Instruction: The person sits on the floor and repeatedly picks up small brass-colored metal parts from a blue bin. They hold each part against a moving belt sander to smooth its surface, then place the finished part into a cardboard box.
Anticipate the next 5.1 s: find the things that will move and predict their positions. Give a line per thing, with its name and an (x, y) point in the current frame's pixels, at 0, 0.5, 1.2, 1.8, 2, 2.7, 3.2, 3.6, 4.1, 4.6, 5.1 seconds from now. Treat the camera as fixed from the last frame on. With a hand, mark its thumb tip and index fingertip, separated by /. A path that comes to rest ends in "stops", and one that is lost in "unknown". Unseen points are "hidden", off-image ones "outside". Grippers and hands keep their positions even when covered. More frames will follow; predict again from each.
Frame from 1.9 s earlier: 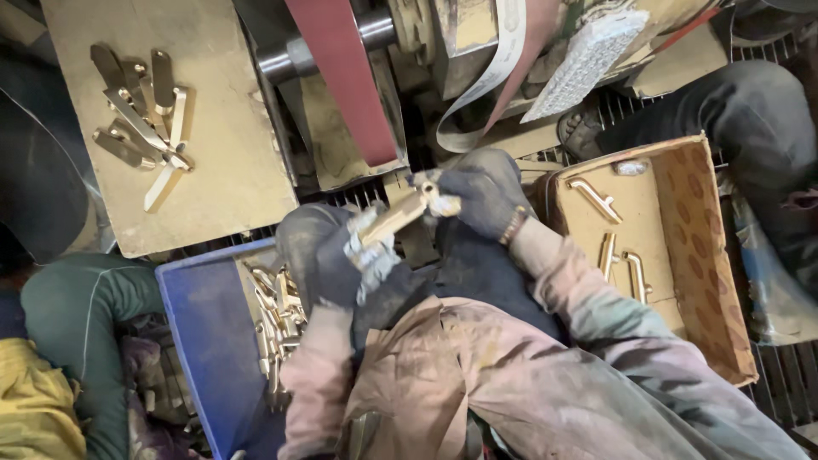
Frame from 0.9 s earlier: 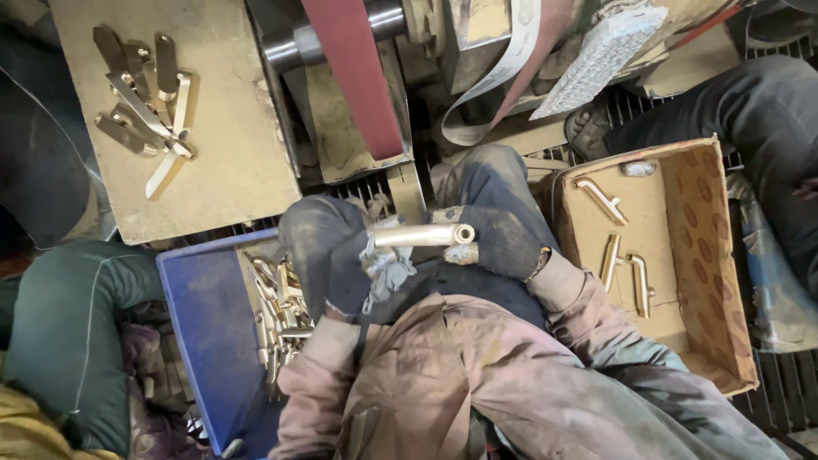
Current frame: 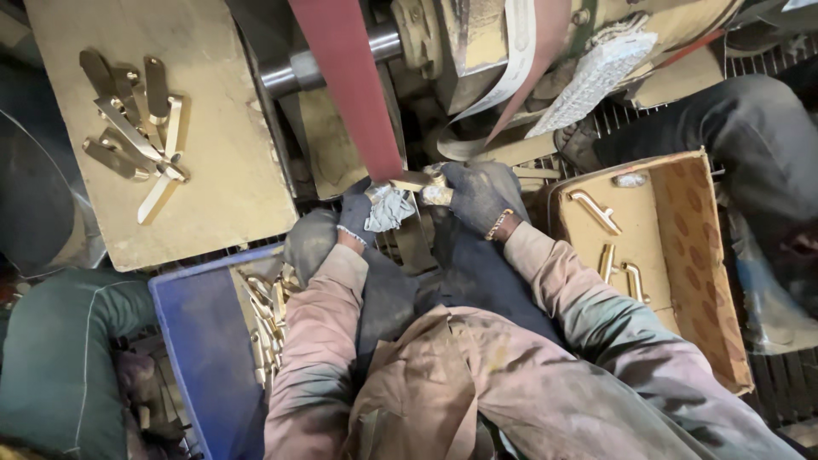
brass door handle: (409, 181) (391, 184) (401, 188) (412, 181) (402, 178) (408, 183) (408, 177) (439, 249) (436, 268) (428, 273) (397, 212)
light grey-blue rag: (387, 210) (373, 207) (379, 208) (389, 203) (382, 202) (389, 204) (389, 205) (397, 280) (397, 304) (397, 299) (380, 228)
left hand: (380, 187)/(386, 177) (358, 186)/(368, 176) (363, 173)/(376, 168) (382, 176)/(385, 168) (365, 171)/(376, 165) (373, 178)/(383, 171) (385, 182)/(389, 177) (401, 260)/(404, 234) (403, 287)/(399, 252) (403, 286)/(404, 255) (385, 209)/(382, 193)
right hand: (430, 195)/(440, 178) (399, 182)/(407, 176) (413, 178)/(418, 176) (429, 175)/(435, 178) (417, 171)/(417, 173) (417, 176)/(418, 177) (432, 185)/(430, 186) (473, 272)/(468, 237) (467, 289)/(460, 249) (446, 297)/(445, 271) (406, 245)/(418, 226)

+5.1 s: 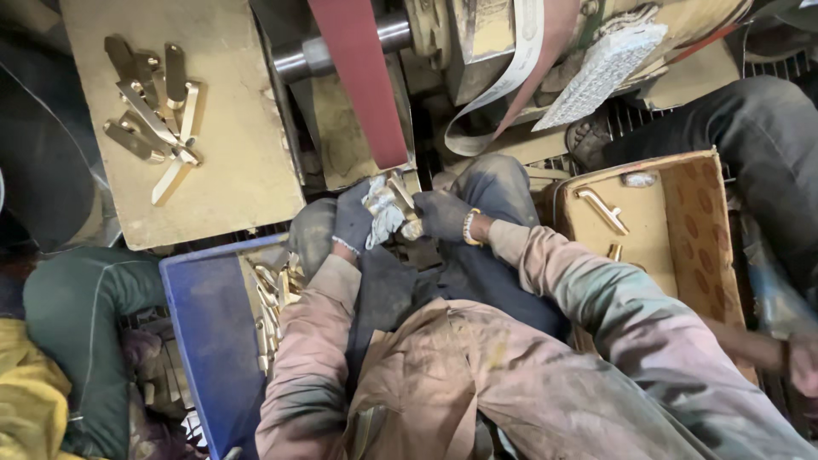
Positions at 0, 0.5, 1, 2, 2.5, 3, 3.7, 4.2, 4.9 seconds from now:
brass door handle: (401, 198) (403, 196) (399, 210) (249, 272) hidden hidden hidden hidden hidden
brass door handle: (169, 176) (169, 176) (169, 176) (169, 176) (169, 176) (169, 176) (169, 176) (180, 176) (240, 247)
light grey-blue rag: (383, 213) (385, 204) (385, 236) (238, 304) (309, 327) (308, 316) (197, 238) (176, 205) (228, 293)
left hand: (389, 195)/(387, 179) (392, 182)/(393, 180) (393, 219)/(391, 191) (238, 293)/(224, 285) (310, 308)/(310, 309) (304, 302)/(304, 299) (174, 213)/(158, 209) (178, 204)/(174, 203) (189, 285)/(202, 268)
right hand: (409, 231)/(422, 213) (408, 226)/(411, 211) (413, 239)/(413, 221) (406, 248)/(395, 227) (402, 246)/(397, 230) (403, 244)/(400, 225) (402, 247)/(398, 228) (399, 246)/(395, 229) (397, 245)/(391, 224)

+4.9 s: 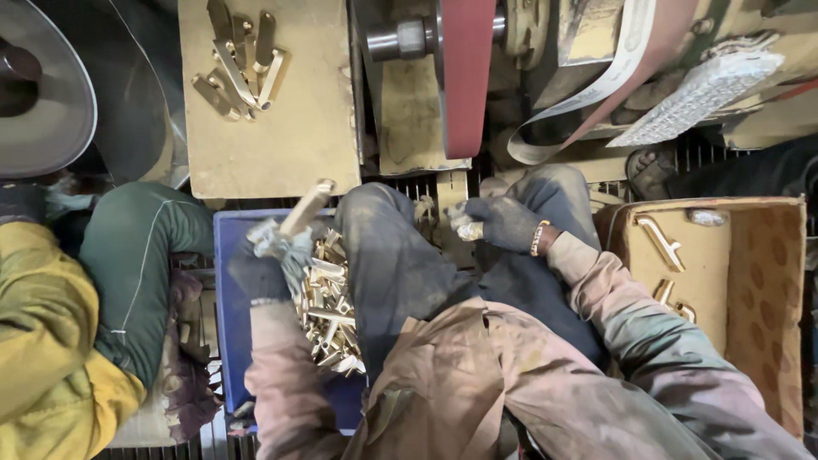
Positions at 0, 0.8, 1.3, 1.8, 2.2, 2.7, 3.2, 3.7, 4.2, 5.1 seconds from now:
brass door handle: (304, 210) (480, 247) (468, 218) (456, 170) (452, 169) (455, 172) (489, 252) (493, 253) (490, 182) (474, 165)
light grey-blue rag: (286, 249) (442, 280) (436, 256) (430, 202) (431, 206) (430, 206) (448, 293) (450, 284) hidden hidden
left hand: (255, 234)/(269, 221) (428, 249)/(434, 228) (435, 237)/(435, 209) (426, 182)/(426, 167) (418, 183)/(419, 170) (425, 186)/(427, 171) (445, 261)/(450, 241) (452, 259)/(459, 230) unknown
right hand: (461, 232)/(458, 212) (512, 251)/(504, 223) (499, 224)/(496, 199) (485, 171)/(483, 166) (487, 165)/(484, 163) (487, 167)/(483, 162) (519, 256)/(510, 219) (514, 277)/(509, 237) (512, 201)/(527, 185) (487, 168)/(495, 154)

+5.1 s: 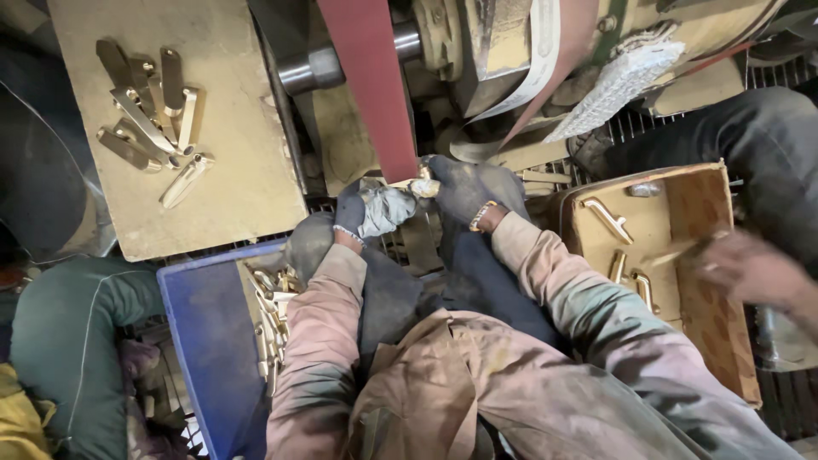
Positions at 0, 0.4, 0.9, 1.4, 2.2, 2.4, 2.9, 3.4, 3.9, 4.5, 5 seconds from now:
brass door handle: (403, 184) (414, 179) (400, 181) (414, 177) (424, 197) (444, 245) (445, 280) (432, 277) (403, 211) (405, 217) (399, 251)
light grey-blue rag: hidden hidden hidden hidden hidden (409, 281) (407, 323) (404, 309) (385, 233) (387, 231) (387, 276)
right hand: (417, 183)/(423, 165) (438, 184)/(444, 172) (416, 179)/(424, 170) (438, 179)/(442, 173) (466, 201)/(460, 197) (481, 256)/(476, 229) (481, 295)/(473, 257) (447, 306)/(445, 273) (413, 243)/(419, 225) (413, 248)/(408, 238) (416, 267)/(411, 244)

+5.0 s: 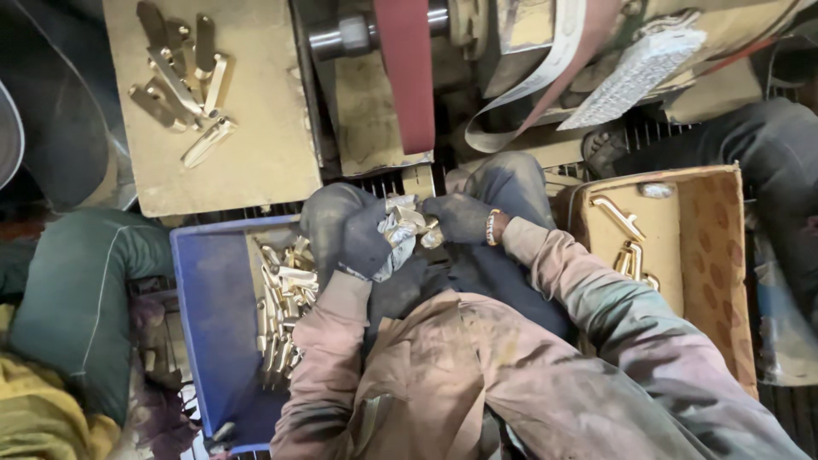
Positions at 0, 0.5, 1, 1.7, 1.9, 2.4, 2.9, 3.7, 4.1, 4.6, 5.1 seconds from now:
brass door handle: (412, 218) (272, 243) hidden hidden hidden hidden hidden hidden hidden hidden hidden
brass door handle: (207, 142) (207, 142) (207, 142) (207, 142) (207, 142) (207, 142) (207, 142) (235, 173) (289, 231) (439, 254) (432, 249)
light grey-blue rag: (397, 239) (280, 282) (307, 313) (311, 300) (302, 301) (314, 278) (210, 210) (234, 211) (273, 282) (381, 290) (403, 291)
left hand: (408, 228)/(405, 200) (245, 265)/(236, 249) (296, 297)/(293, 296) (297, 283)/(292, 284) (284, 283)/(277, 281) (320, 268)/(304, 245) (200, 196)/(187, 180) (222, 199)/(221, 191) (274, 273)/(275, 258) (385, 269)/(383, 241) (382, 248)/(375, 221)
right hand: (426, 238)/(423, 216) (425, 235)/(419, 221) (422, 233)/(423, 216) (421, 233)/(422, 218) (421, 232)/(420, 216) (427, 238)/(426, 223) (424, 229)/(421, 215) (421, 234)/(417, 216) (417, 243)/(419, 220) (473, 250)/(469, 233) (471, 253)/(459, 218)

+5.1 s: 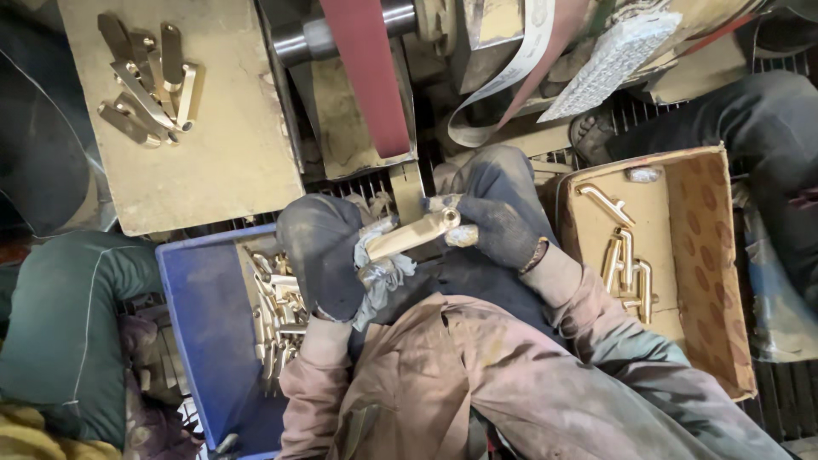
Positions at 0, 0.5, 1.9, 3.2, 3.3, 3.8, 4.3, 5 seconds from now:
brass door handle: (410, 235) (387, 165) (419, 236) (425, 185) (423, 172) (418, 157) (400, 160) (405, 154)
light grey-blue rag: (382, 277) (365, 204) (393, 283) (395, 219) (395, 203) (395, 187) (383, 187) hidden
left hand: (360, 237)/(350, 211) (364, 181)/(364, 164) (375, 237)/(372, 220) (399, 195)/(403, 179) (396, 179)/(404, 173) (392, 160)/(398, 156) (375, 162)/(383, 155) unknown
right hand: (446, 236)/(432, 202) (418, 163)/(415, 157) (455, 231)/(440, 199) (451, 200)/(455, 173) (447, 184)/(455, 168) (435, 161)/(448, 146) (414, 155)/(424, 141) (423, 152)/(431, 142)

